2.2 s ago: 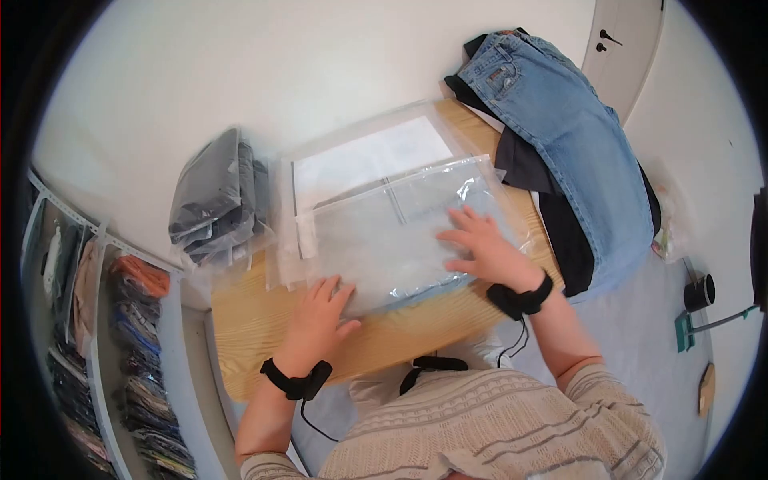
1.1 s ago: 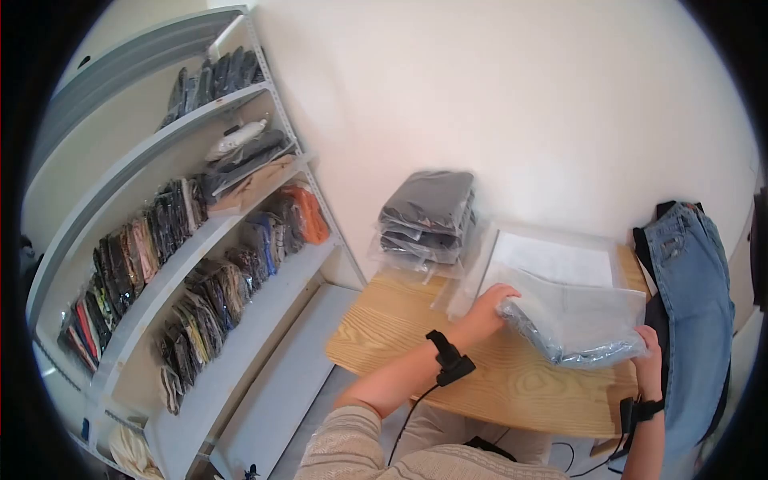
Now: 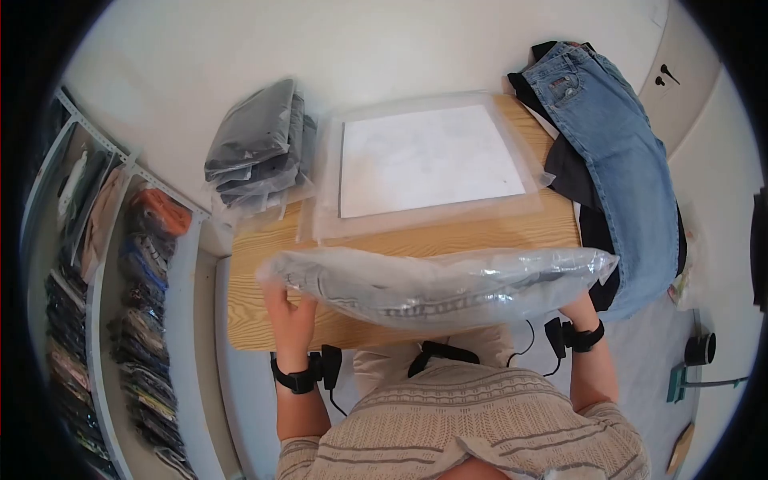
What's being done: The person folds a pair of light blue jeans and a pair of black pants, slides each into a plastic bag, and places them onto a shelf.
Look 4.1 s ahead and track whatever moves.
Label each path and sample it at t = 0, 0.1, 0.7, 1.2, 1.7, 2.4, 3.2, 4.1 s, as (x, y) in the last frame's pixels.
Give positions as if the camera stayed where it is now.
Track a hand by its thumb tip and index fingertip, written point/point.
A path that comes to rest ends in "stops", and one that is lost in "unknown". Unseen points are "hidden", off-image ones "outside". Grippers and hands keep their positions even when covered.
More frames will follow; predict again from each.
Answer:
bagged light blue jeans: (438, 288) (435, 278) (433, 228) (435, 253) (430, 254) (437, 262) (367, 279) (349, 281)
left hand: (311, 289)/(297, 268) (320, 294)/(305, 268) (338, 265)/(330, 252) (345, 299)/(331, 277) (351, 298)/(349, 291) (337, 269)/(363, 268) (310, 339)/(300, 311) (288, 324)/(284, 306)
right hand: (532, 289)/(536, 258) (531, 284)/(536, 258) (537, 244)/(540, 233) (538, 280)/(525, 263) (533, 292)/(536, 264) (563, 269)/(536, 261) (488, 270)/(481, 249) unknown

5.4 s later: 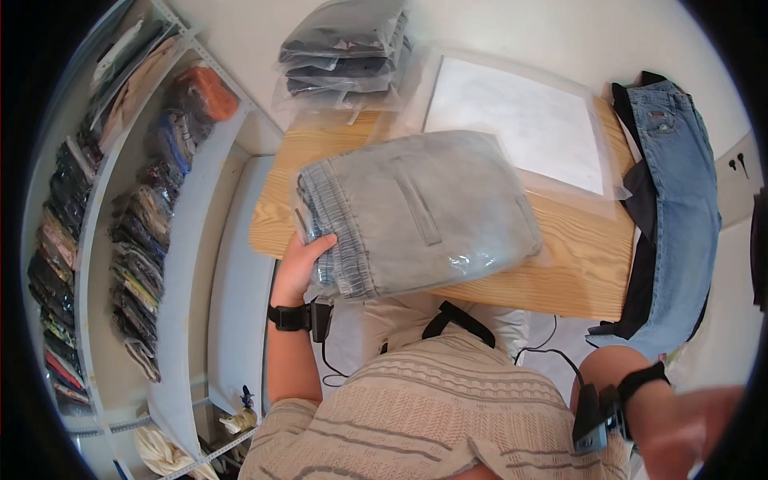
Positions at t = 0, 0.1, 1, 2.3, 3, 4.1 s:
bagged light blue jeans: (414, 214) (416, 213) (431, 209) (442, 204) (401, 180) (385, 170)
left hand: (332, 237)/(332, 219) (332, 237)/(332, 220) (329, 239)/(329, 226) (337, 249)/(317, 227) (320, 211)/(325, 204) (294, 36)/(299, 55)

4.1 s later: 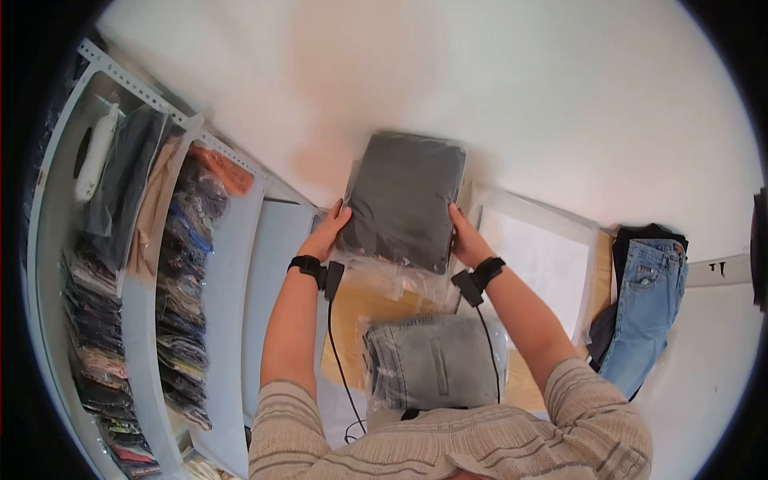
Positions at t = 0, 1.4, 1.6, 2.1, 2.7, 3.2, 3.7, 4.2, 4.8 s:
stack of bagged dark pants: (402, 204) (397, 209) (396, 219) (487, 348) (450, 375) (447, 390) (437, 382) (431, 367) (435, 370)
left hand: (345, 208)/(342, 200) (343, 221)/(351, 222) (334, 234)/(341, 231) (410, 331)/(417, 320) (432, 342)/(433, 321) (426, 346)/(431, 308) (408, 387)/(370, 352) (409, 383)/(384, 353) (409, 379)/(385, 356)
right hand: (452, 207)/(453, 211) (447, 220)/(425, 226) (454, 230)/(427, 233) (542, 381)/(513, 363) (437, 442)/(432, 418) (461, 432)/(468, 406) (450, 429)/(454, 401) unknown

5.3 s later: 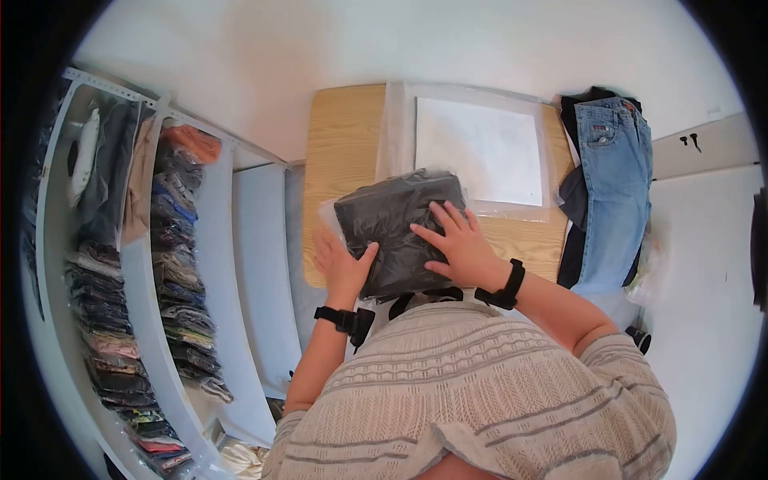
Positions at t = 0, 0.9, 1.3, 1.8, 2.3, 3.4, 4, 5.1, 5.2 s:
stack of bagged dark pants: (400, 234) (403, 228) (403, 230) (406, 235) (405, 236) (410, 237) (408, 255) (413, 253) (401, 251)
left hand: (373, 243)/(334, 224) (407, 234)/(398, 202) (405, 231)/(395, 199) (335, 247)/(319, 242) (349, 243)/(343, 245) (349, 246)/(352, 240) (365, 274)/(348, 260) (361, 280)/(350, 258) (346, 286)/(336, 261)
right hand: (423, 265)/(416, 230) (407, 233)/(401, 206) (406, 232)/(400, 202) (484, 208)/(488, 205) (470, 208)/(462, 218) (468, 222)/(458, 225) (462, 237)/(457, 233) (468, 241)/(455, 231) (456, 237)/(441, 224)

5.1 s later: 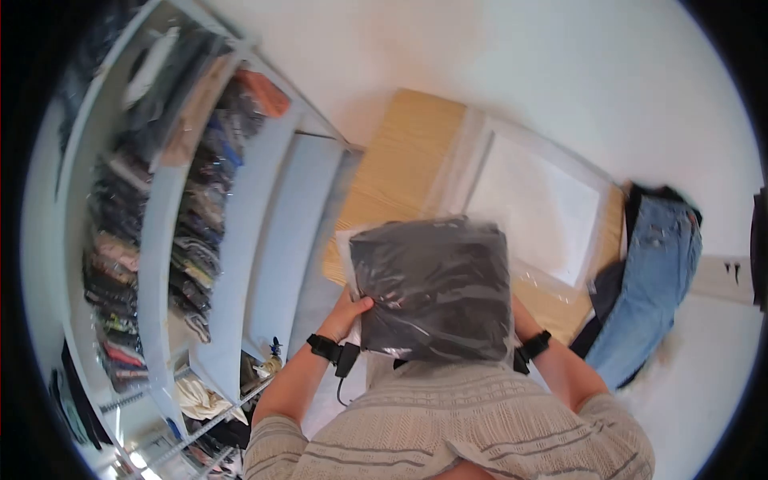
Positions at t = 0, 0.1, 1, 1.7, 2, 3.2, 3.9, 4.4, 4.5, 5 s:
bagged light blue jeans: hidden hidden (79, 286) (50, 288) (59, 275) (66, 263) (62, 268) (62, 268) (62, 268) (57, 274)
stack of bagged dark pants: (432, 290) (422, 286) hidden hidden hidden hidden hidden (37, 261) (36, 262) hidden
left hand: (370, 301)/(370, 271) (353, 302)/(355, 269) unknown

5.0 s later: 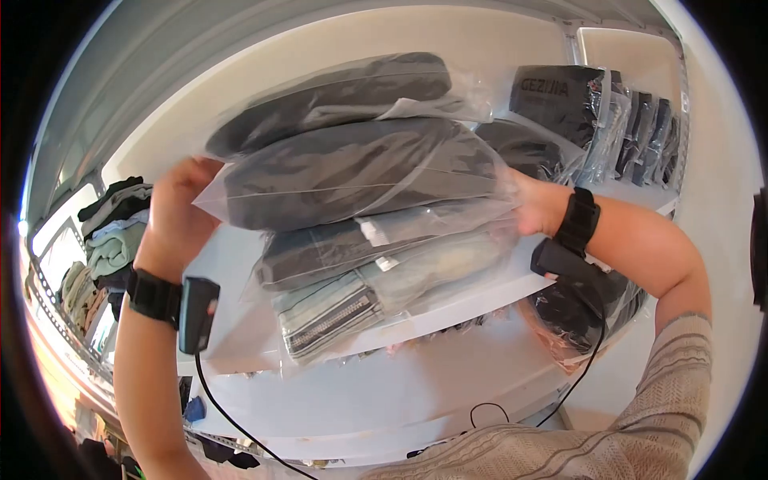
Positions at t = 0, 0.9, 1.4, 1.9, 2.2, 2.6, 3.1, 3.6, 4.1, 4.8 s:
bagged light blue jeans: (390, 286) (326, 250) (296, 238) (282, 226) (375, 189) (514, 133) (498, 141) (543, 154) (544, 151) (518, 127)
stack of bagged dark pants: (354, 168) (228, 197) (186, 251) (174, 245) (248, 209) (414, 142) (403, 142) (431, 143) (438, 147) (423, 139)
single bagged black garment: (522, 150) (522, 150) (522, 150) (522, 150) (522, 150) (522, 150) (594, 145) (586, 157) (581, 159) (585, 145)
left hand: (210, 149)/(243, 140) (144, 199)/(180, 195) (156, 281)/(170, 260) (148, 270)/(174, 253) (206, 253)/(231, 221) (346, 136)/(386, 148) (358, 146)/(389, 157) (362, 137)/(396, 152) (361, 142)/(397, 154) (373, 133)/(410, 148)
right hand: (470, 162)/(447, 193) (393, 47)/(348, 92) (320, 133)/(313, 126) (290, 128)/(259, 184) (401, 85)/(342, 146) (504, 69)/(473, 102) (527, 77)/(510, 96) (530, 110)/(538, 122) (531, 107)/(525, 131) (497, 62)/(491, 68)

